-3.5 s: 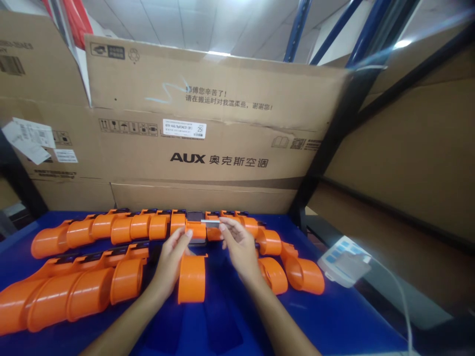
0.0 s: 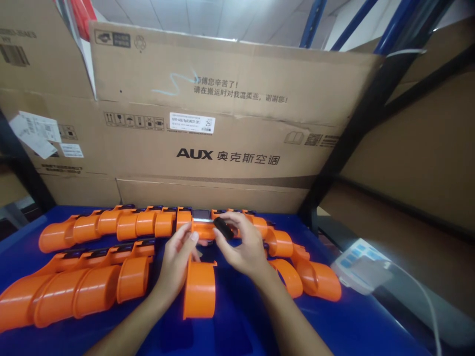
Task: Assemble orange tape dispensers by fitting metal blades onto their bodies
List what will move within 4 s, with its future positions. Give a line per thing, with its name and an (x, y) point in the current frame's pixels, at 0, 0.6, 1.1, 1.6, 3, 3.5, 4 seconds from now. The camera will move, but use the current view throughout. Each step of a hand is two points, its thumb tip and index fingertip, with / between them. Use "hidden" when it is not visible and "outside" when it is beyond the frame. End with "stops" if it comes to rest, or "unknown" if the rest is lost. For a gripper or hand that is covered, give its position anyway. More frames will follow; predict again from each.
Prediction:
black roller: (223, 229) (207, 227) (200, 227) (200, 226) (195, 224) (196, 224) (200, 225)
left hand: (196, 230)/(195, 223) (203, 232)/(204, 226) (202, 236)/(201, 233) (200, 236)/(199, 233) (199, 229)/(197, 227) (201, 231)/(198, 227) (203, 233)/(196, 215)
right hand: (221, 228)/(222, 214) (212, 233)/(207, 219) (226, 229)/(217, 224) (239, 257)/(229, 256) (210, 229)/(213, 233) (209, 234)/(215, 242) (217, 221)/(211, 220)

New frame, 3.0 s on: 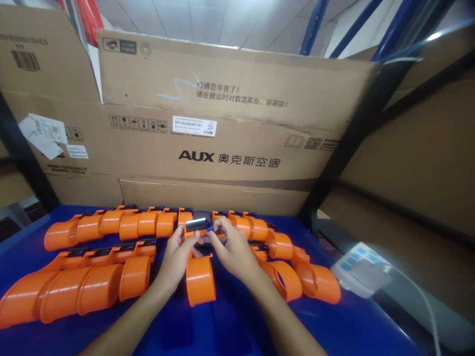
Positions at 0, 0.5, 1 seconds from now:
left hand: (200, 230)/(198, 228) (202, 231)/(199, 228) (204, 234)/(197, 217)
right hand: (211, 230)/(214, 234) (210, 235)/(216, 243) (218, 222)/(212, 221)

